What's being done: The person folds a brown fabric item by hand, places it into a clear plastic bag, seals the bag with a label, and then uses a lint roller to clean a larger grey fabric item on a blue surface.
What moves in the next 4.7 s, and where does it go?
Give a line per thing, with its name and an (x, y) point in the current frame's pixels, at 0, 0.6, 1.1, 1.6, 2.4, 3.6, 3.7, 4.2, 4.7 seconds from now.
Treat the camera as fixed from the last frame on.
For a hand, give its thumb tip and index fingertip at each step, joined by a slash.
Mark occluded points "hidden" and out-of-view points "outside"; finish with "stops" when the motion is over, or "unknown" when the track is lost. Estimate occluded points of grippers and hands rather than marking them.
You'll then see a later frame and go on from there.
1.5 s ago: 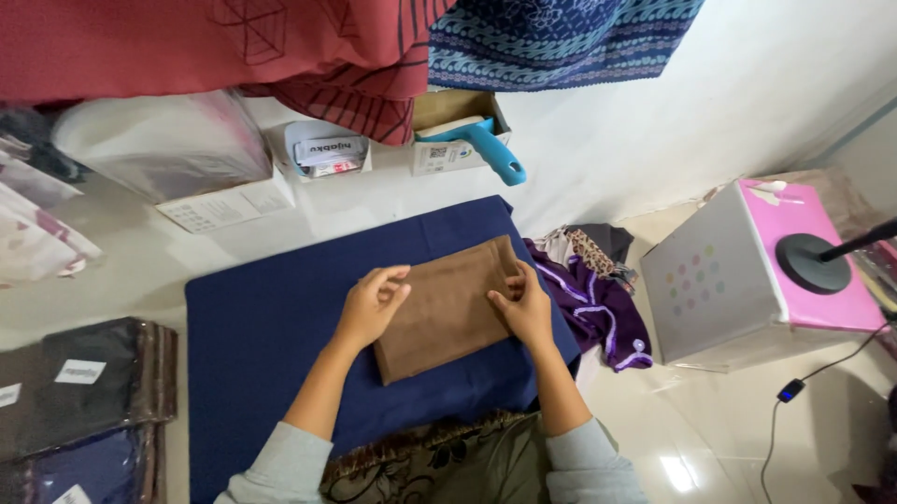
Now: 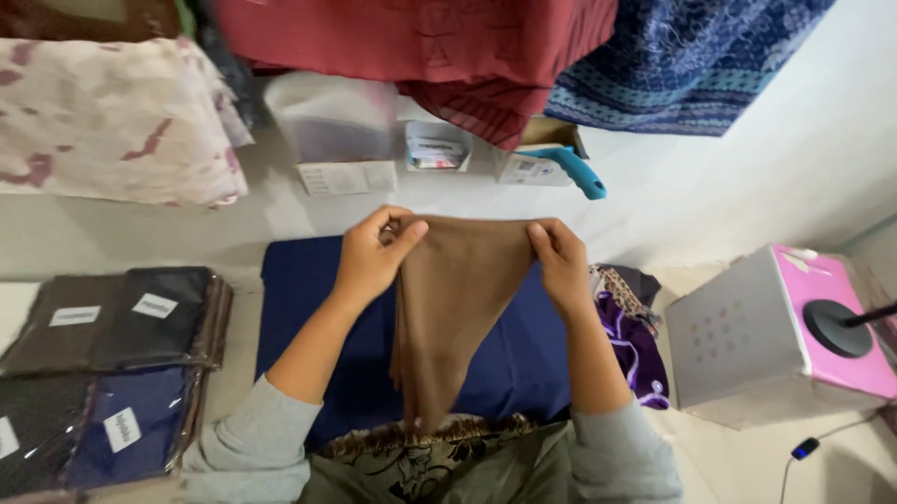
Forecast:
brown fabric: (451, 294) (419, 278) (422, 294) (411, 299) (432, 320) (439, 342) (451, 340) (489, 330) (491, 328)
left hand: (423, 229)/(413, 220) (389, 335)/(389, 326) (382, 274)/(375, 271) (382, 278)/(361, 285) (390, 312)/(385, 309) (420, 276)/(422, 275) (401, 255)/(400, 251) (308, 103)/(301, 113) (323, 164)/(324, 170)
right hand: (534, 223)/(525, 226) (494, 312)/(500, 311) (469, 257)/(469, 262) (434, 259)/(454, 267) (470, 305)/(481, 315) (432, 342)/(420, 306) (447, 338)/(440, 301) (484, 325)/(487, 292) (486, 324)/(489, 292)

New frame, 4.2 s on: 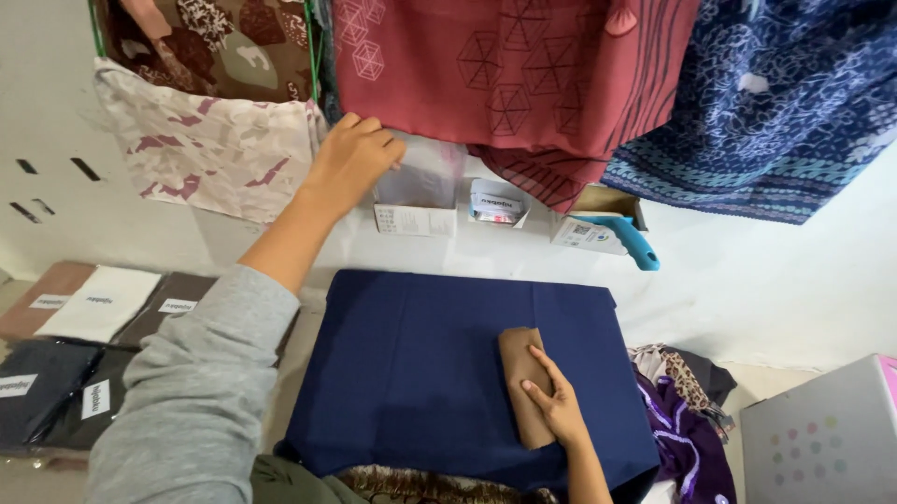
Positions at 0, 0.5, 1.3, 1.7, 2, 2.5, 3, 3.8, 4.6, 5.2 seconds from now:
brown fabric: (528, 386) (531, 385) (533, 376) (534, 378) (534, 378) (530, 379) (496, 419) (553, 384) stops
clear plastic bag: hidden (413, 172) (413, 353) (406, 351) (408, 345) (392, 372) (389, 363) (385, 366) (441, 309) (419, 369)
left hand: (395, 156)/(388, 163) (396, 203)/(396, 209) (407, 414)/(411, 422) (338, 353)/(339, 357) (421, 378)/(402, 346) (390, 375)/(408, 367) (437, 394)/(435, 394) (447, 401)/(447, 367) (422, 327)/(417, 324) (408, 404)/(402, 400)
right hand: (524, 381)/(531, 348) (526, 380)/(533, 348) (529, 371)/(540, 339) (532, 372)/(544, 339) (532, 371)/(542, 340) (528, 375)/(538, 342) (493, 418)/(483, 385) (553, 377)/(558, 348) stops

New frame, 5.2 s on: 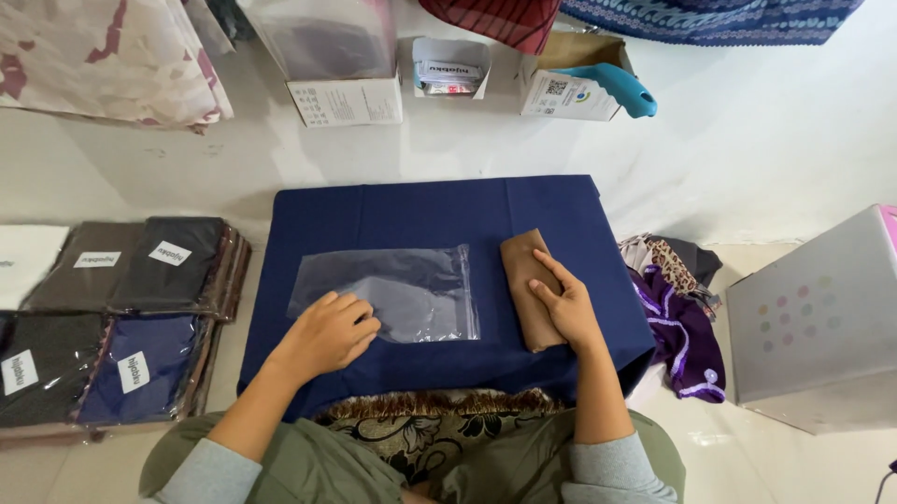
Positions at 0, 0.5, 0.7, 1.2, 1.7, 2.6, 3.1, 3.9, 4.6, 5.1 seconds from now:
brown fabric: (533, 290) (534, 290) (531, 290) (535, 292) (533, 290) (476, 340) (477, 345) (468, 293) (461, 285) (452, 291)
clear plastic bag: (385, 294) (380, 294) (376, 297) (389, 303) (388, 292) (374, 282) (398, 282) (416, 260) (421, 263) (405, 262)
left hand: (377, 332)/(371, 330) (464, 273)/(468, 256) (460, 276)/(461, 254) (468, 286)/(468, 253) (428, 302)/(430, 299) (421, 291)/(421, 288) (437, 317)/(443, 301) (407, 299)/(403, 288) (393, 301)/(392, 300) (407, 312)/(402, 290)
right hand: (533, 281)/(534, 248) (533, 282)/(535, 248) (529, 280)/(531, 248) (535, 282)/(534, 250) (532, 281)/(531, 248) (467, 332)/(446, 306) (469, 326)/(456, 286) (478, 295)/(441, 247) (469, 336)/(472, 295) (440, 327)/(417, 284)

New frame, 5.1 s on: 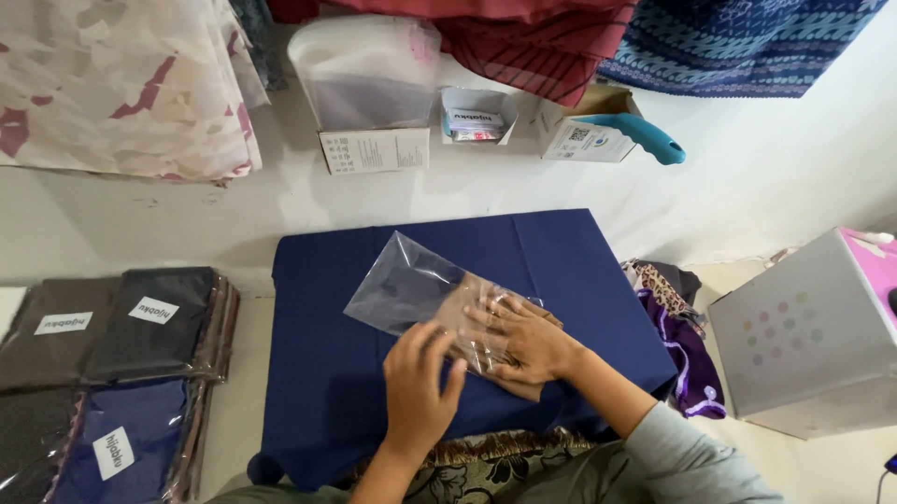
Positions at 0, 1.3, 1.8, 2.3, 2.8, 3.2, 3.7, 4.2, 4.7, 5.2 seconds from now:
brown fabric: (495, 333) (445, 315) (413, 311) (439, 333) (455, 328) (459, 329) (440, 345) (466, 282) (389, 286) (454, 323)
clear plastic bag: (448, 308) (433, 310) (432, 315) (459, 331) (472, 327) (475, 328) (461, 334) (481, 269) (401, 264) (477, 320)
left hand: (461, 361)/(452, 337) (488, 381)/(461, 326) (490, 383)/(459, 325) (479, 366)/(472, 329) (449, 319)/(429, 285) (455, 320)/(434, 287) (479, 293)/(460, 266) (473, 211)/(470, 209) (389, 182)/(380, 186) (565, 382)/(547, 345)
right hand: (487, 371)/(456, 329) (481, 372)/(460, 333) (455, 355)/(436, 316) (534, 342)/(513, 333) (463, 335)/(482, 288) (464, 334)/(491, 290) (552, 290)/(566, 266) (564, 284)/(556, 266) (549, 297)/(544, 279) (564, 296)/(559, 276)

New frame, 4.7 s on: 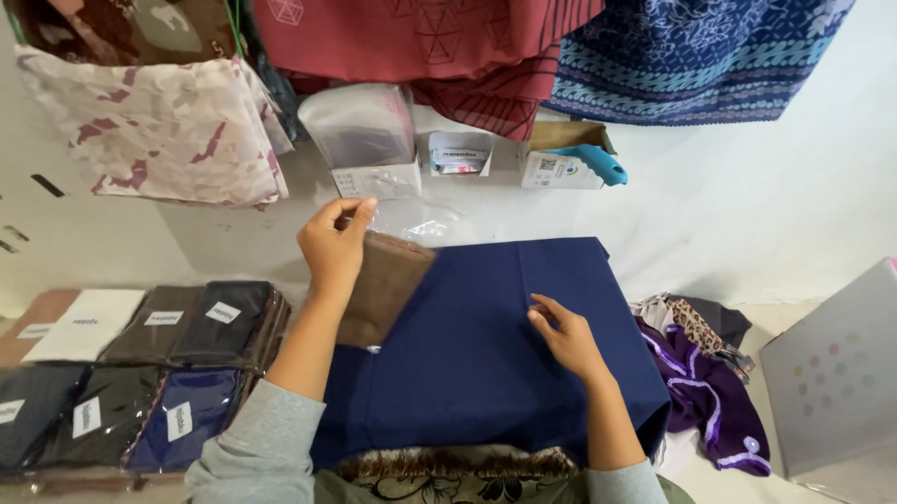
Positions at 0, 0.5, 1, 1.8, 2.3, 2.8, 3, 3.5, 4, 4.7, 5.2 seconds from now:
brown fabric: (378, 290) (434, 327) (418, 324) (422, 330) stops
clear plastic bag: (388, 272) (455, 326) (440, 320) (417, 320) (417, 323) (431, 324) (430, 322) (432, 323) (430, 322) (433, 324) (443, 330)
white hijabku label: hidden hidden hidden hidden hidden (488, 236) (488, 236) (488, 236) (545, 249) (531, 304) (516, 332)
left hand: (373, 202)/(366, 206) (533, 390)/(519, 354) (418, 342)/(405, 307) (391, 329)/(378, 305) (384, 328)/(378, 309) (390, 328)/(385, 309) (389, 327)/(387, 310) (390, 327)/(390, 313) (387, 327)/(387, 314) (394, 328)/(392, 313) (395, 329)/(391, 314)
right hand: (531, 312)/(531, 297) (552, 315)/(551, 297) (453, 338)/(454, 300) (474, 172)/(475, 171) (470, 157)/(486, 171) (461, 150)/(457, 151) (476, 163)/(464, 160) (492, 181)/(462, 145) (545, 261)/(563, 259) (544, 308)/(549, 305) (525, 337)/(526, 332)

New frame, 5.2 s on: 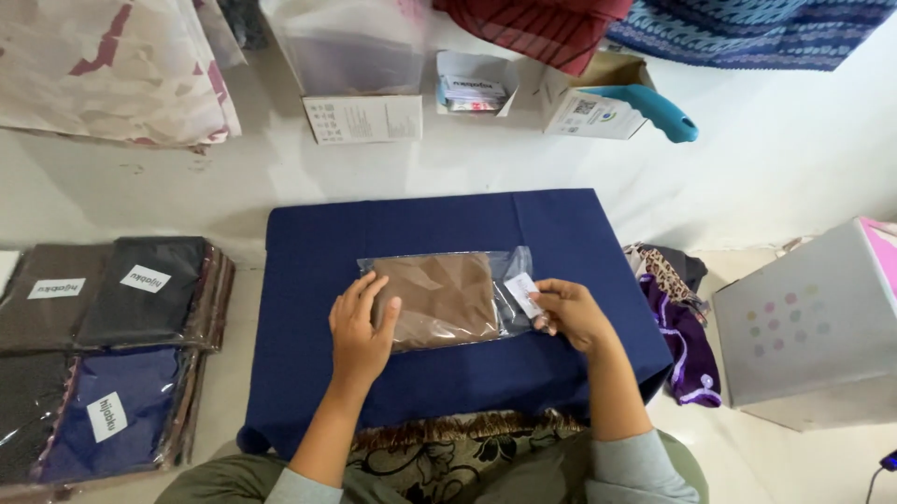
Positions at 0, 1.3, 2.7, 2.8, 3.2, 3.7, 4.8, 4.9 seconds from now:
brown fabric: (435, 298) (438, 299) (440, 302) (440, 303) (438, 304) (439, 300) (431, 318) (446, 313)
white hijabku label: (524, 294) (489, 288) (453, 291) (451, 295) (446, 306) (446, 303) (445, 347) (464, 349)
left hand: (398, 299)/(389, 280) (452, 329)/(442, 305) (451, 319)/(429, 282) (450, 322)/(427, 281) (451, 323)/(426, 285) (450, 308)/(426, 279) (395, 228)/(396, 230) (398, 227)/(390, 226)
right hand: (531, 298)/(529, 291) (504, 290)/(503, 288) (478, 298)/(473, 285) (472, 299)/(469, 287) (502, 285)/(488, 302) (548, 319)/(544, 292) (513, 239)/(525, 228) (515, 229)/(526, 205)

